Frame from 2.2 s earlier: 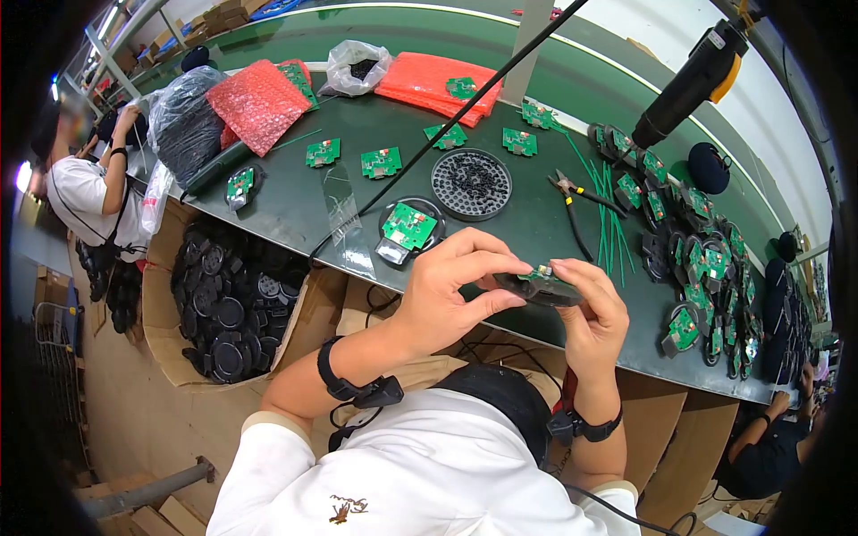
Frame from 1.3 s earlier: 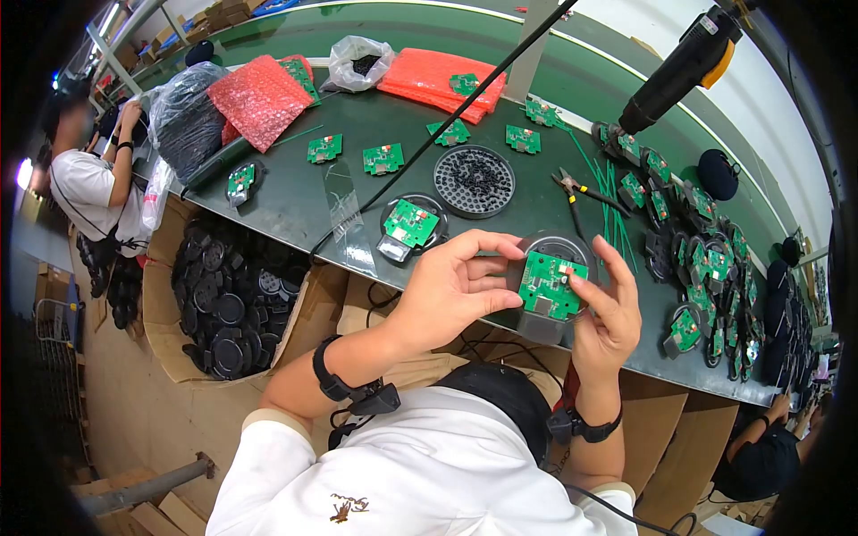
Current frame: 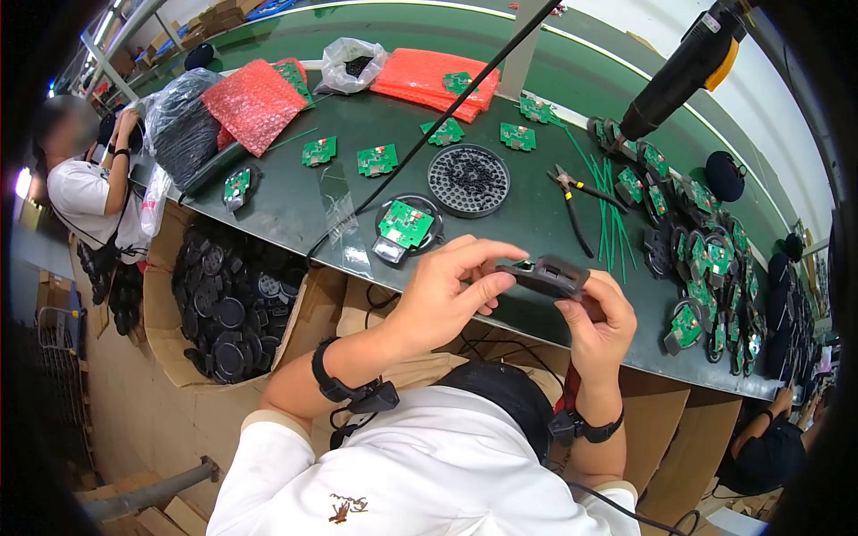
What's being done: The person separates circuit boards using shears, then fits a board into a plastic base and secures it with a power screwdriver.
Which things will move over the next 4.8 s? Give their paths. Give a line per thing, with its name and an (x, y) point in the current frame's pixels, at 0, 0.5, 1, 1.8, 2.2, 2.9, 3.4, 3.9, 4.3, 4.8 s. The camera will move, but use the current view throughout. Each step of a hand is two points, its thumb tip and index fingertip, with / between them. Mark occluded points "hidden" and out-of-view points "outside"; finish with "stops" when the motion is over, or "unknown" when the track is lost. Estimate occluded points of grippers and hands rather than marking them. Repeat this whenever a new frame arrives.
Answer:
black plastic base with green circuit board: (543, 276) (541, 285) (540, 285) (675, 292) (759, 366) (756, 363) hidden hidden hidden hidden
black plastic base with green circuit board: (406, 226) (406, 226) (406, 226) (406, 226) (406, 226) (406, 226) (406, 226) (407, 226) (470, 284) (507, 289)
left hand: (504, 277)/(519, 255) (494, 281)/(523, 261) (494, 284)/(522, 262) (487, 277)/(503, 265) (487, 277)/(500, 271) (493, 275)/(502, 272) (494, 284)/(505, 276) (412, 261)/(383, 212) (457, 319)/(453, 257) (486, 337)/(492, 271)
right hand: (553, 303)/(568, 278) (553, 302)/(563, 279) (552, 300)/(563, 280) (681, 311)/(691, 313) (757, 379)/(758, 384) (750, 375)/(758, 369) (682, 322)/(683, 333) (546, 301)/(550, 301) (485, 321)/(494, 250) (530, 315)/(539, 269)

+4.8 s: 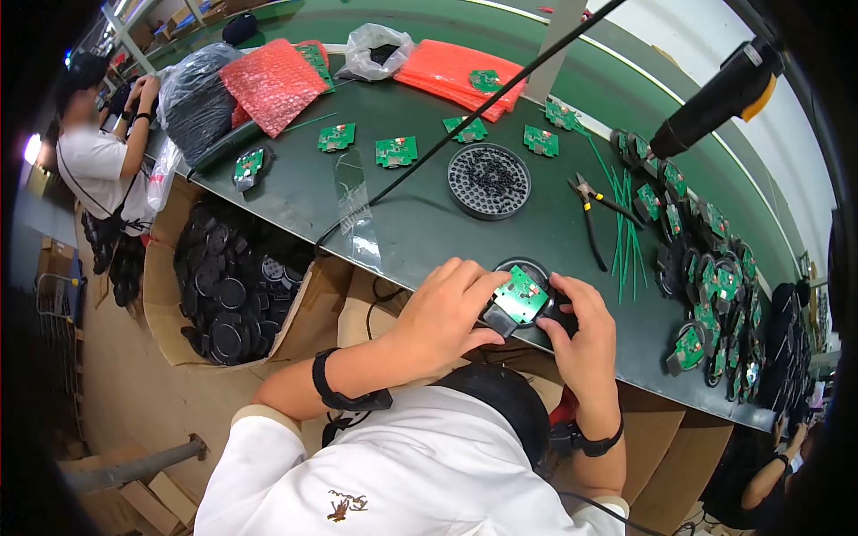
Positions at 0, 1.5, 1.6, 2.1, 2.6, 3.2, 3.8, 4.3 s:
black plastic base with green circuit board: (519, 296) (530, 283) (530, 283) (529, 283) (529, 283) (530, 290) stops
left hand: (494, 344)/(507, 277) (499, 302)/(517, 273) (503, 298)/(516, 274) (503, 293)/(513, 275) (504, 318)/(516, 280) (512, 330)/(516, 292) (503, 334)/(509, 295) (500, 330)/(507, 289)
right hand: (539, 325)/(554, 279) (544, 297)/(550, 266) (540, 293)/(548, 265) (540, 282)/(547, 265) (540, 283)/(549, 266) (536, 295)/(546, 272) stops

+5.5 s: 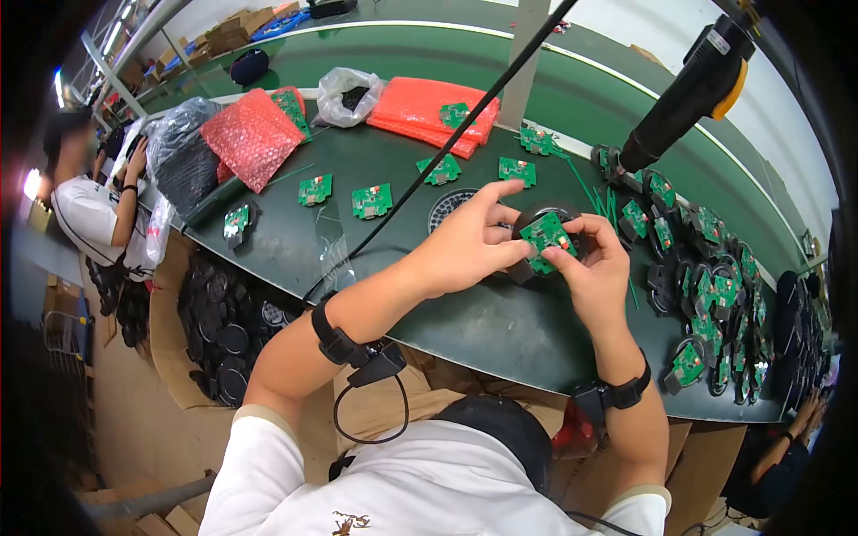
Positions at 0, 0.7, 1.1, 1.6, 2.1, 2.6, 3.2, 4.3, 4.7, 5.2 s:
black plastic base with green circuit board: (546, 241) (540, 259) (535, 265) (541, 254) (542, 254) (500, 314) stops
left hand: (526, 250)/(522, 188) (541, 251)/(550, 224) (536, 259)/(548, 233) (540, 273)/(554, 212) (531, 281)/(548, 220) (484, 331)/(490, 286) (470, 329)/(485, 305) (468, 331)/(485, 308) (465, 328)/(487, 307) (474, 357)/(489, 307)
right hand: (544, 254)/(562, 227) (554, 254)/(556, 248) (550, 259)/(552, 252) (547, 262)/(555, 240) (554, 264)/(560, 240) (513, 313)/(515, 289) (506, 320)/(510, 296) (504, 317)/(509, 295) (508, 322)/(508, 294) (509, 330)/(505, 299)

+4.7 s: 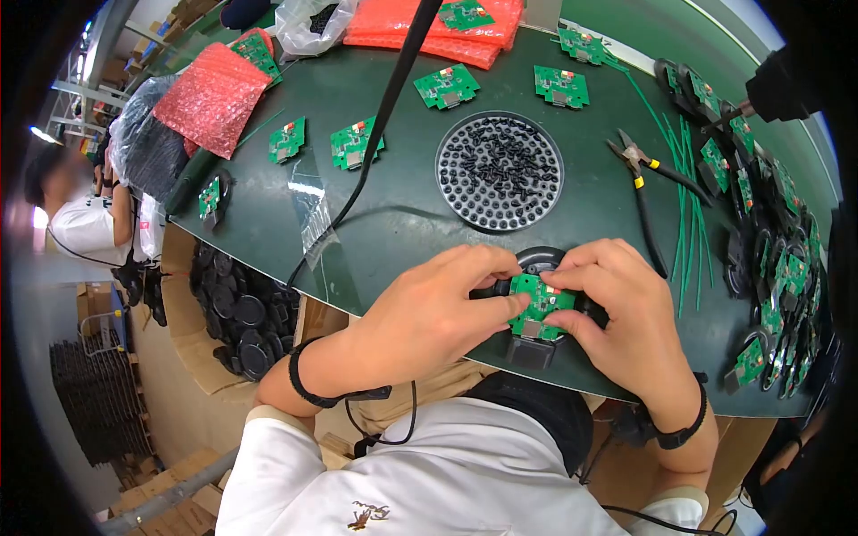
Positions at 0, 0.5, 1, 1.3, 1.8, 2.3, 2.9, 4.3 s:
left hand: (495, 322)/(526, 298) (507, 368)/(530, 300) (514, 372)/(539, 307) (522, 377)/(539, 308) (521, 379)/(535, 310) stops
right hand: (556, 316)/(558, 279) (557, 327)/(553, 287) (556, 328)/(552, 289) (556, 328)/(557, 290) (560, 314)/(553, 287) (559, 315)/(554, 286) (561, 324)/(555, 294) (573, 339)/(559, 302)

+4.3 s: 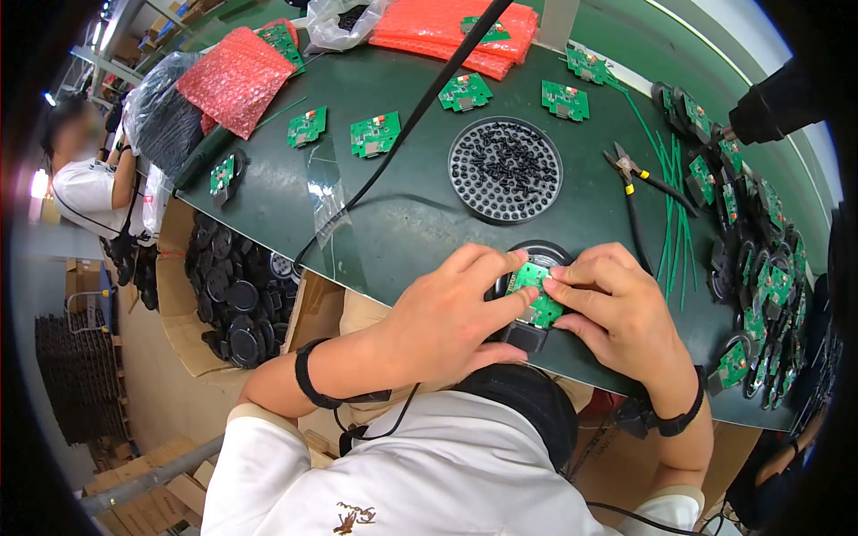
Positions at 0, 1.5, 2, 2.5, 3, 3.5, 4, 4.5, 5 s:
black plastic base with green circuit board: (535, 293) (578, 281) (579, 282) (559, 287) (531, 305) (531, 305) (530, 305) (530, 304) (540, 297)
left hand: (512, 363)/(532, 295) (533, 285)/(556, 261) (529, 283)/(556, 259) (517, 295)/(535, 272) (512, 373)/(522, 294) (508, 372)/(522, 298) (512, 375)/(519, 295) (520, 365)/(516, 294) (532, 360)/(528, 288)
right hand: (565, 324)/(555, 286) (597, 291)/(588, 252) (607, 294)/(590, 257) (588, 298)/(573, 269) (556, 345)/(549, 307) (554, 330)/(552, 287) (554, 317)/(555, 292) (551, 320)/(556, 293) (563, 297)/(562, 286)

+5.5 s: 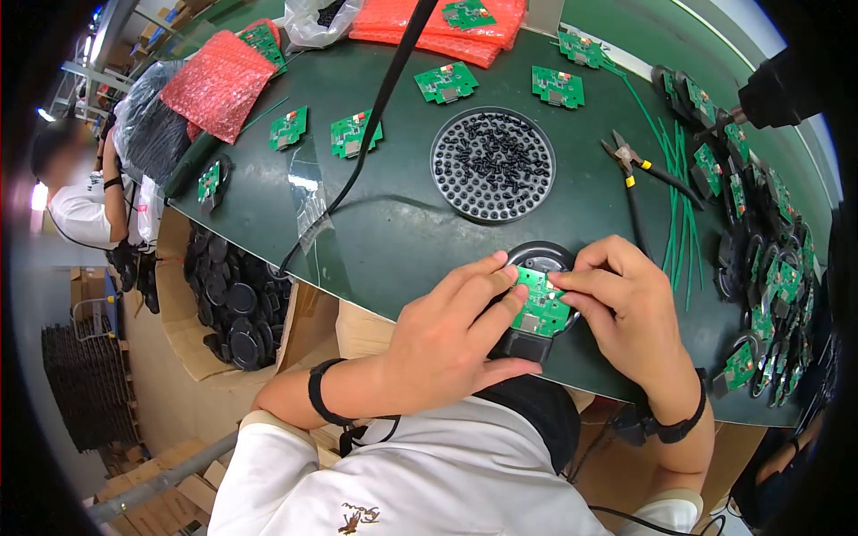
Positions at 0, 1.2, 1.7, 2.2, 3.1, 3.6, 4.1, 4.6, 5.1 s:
black plastic base with green circuit board: (538, 300) (568, 279) (573, 285) (577, 281) (546, 300) (547, 298) (548, 299) (547, 299) (546, 311)
left hand: (525, 368)/(522, 293) (539, 292)/(535, 261) (533, 301)/(545, 263) (532, 296)/(541, 260) (523, 368)/(533, 293) (522, 359)/(533, 292) (521, 360)/(532, 295) (523, 356)/(533, 292) (524, 342)/(523, 284)
right hand: (570, 295)/(563, 276) (570, 289)/(574, 253) (585, 295)/(582, 264) (581, 294)/(587, 260) (578, 337)/(565, 307) (584, 323)/(569, 308) (578, 307)/(572, 290) (583, 293)/(572, 277) (604, 273)/(597, 259)

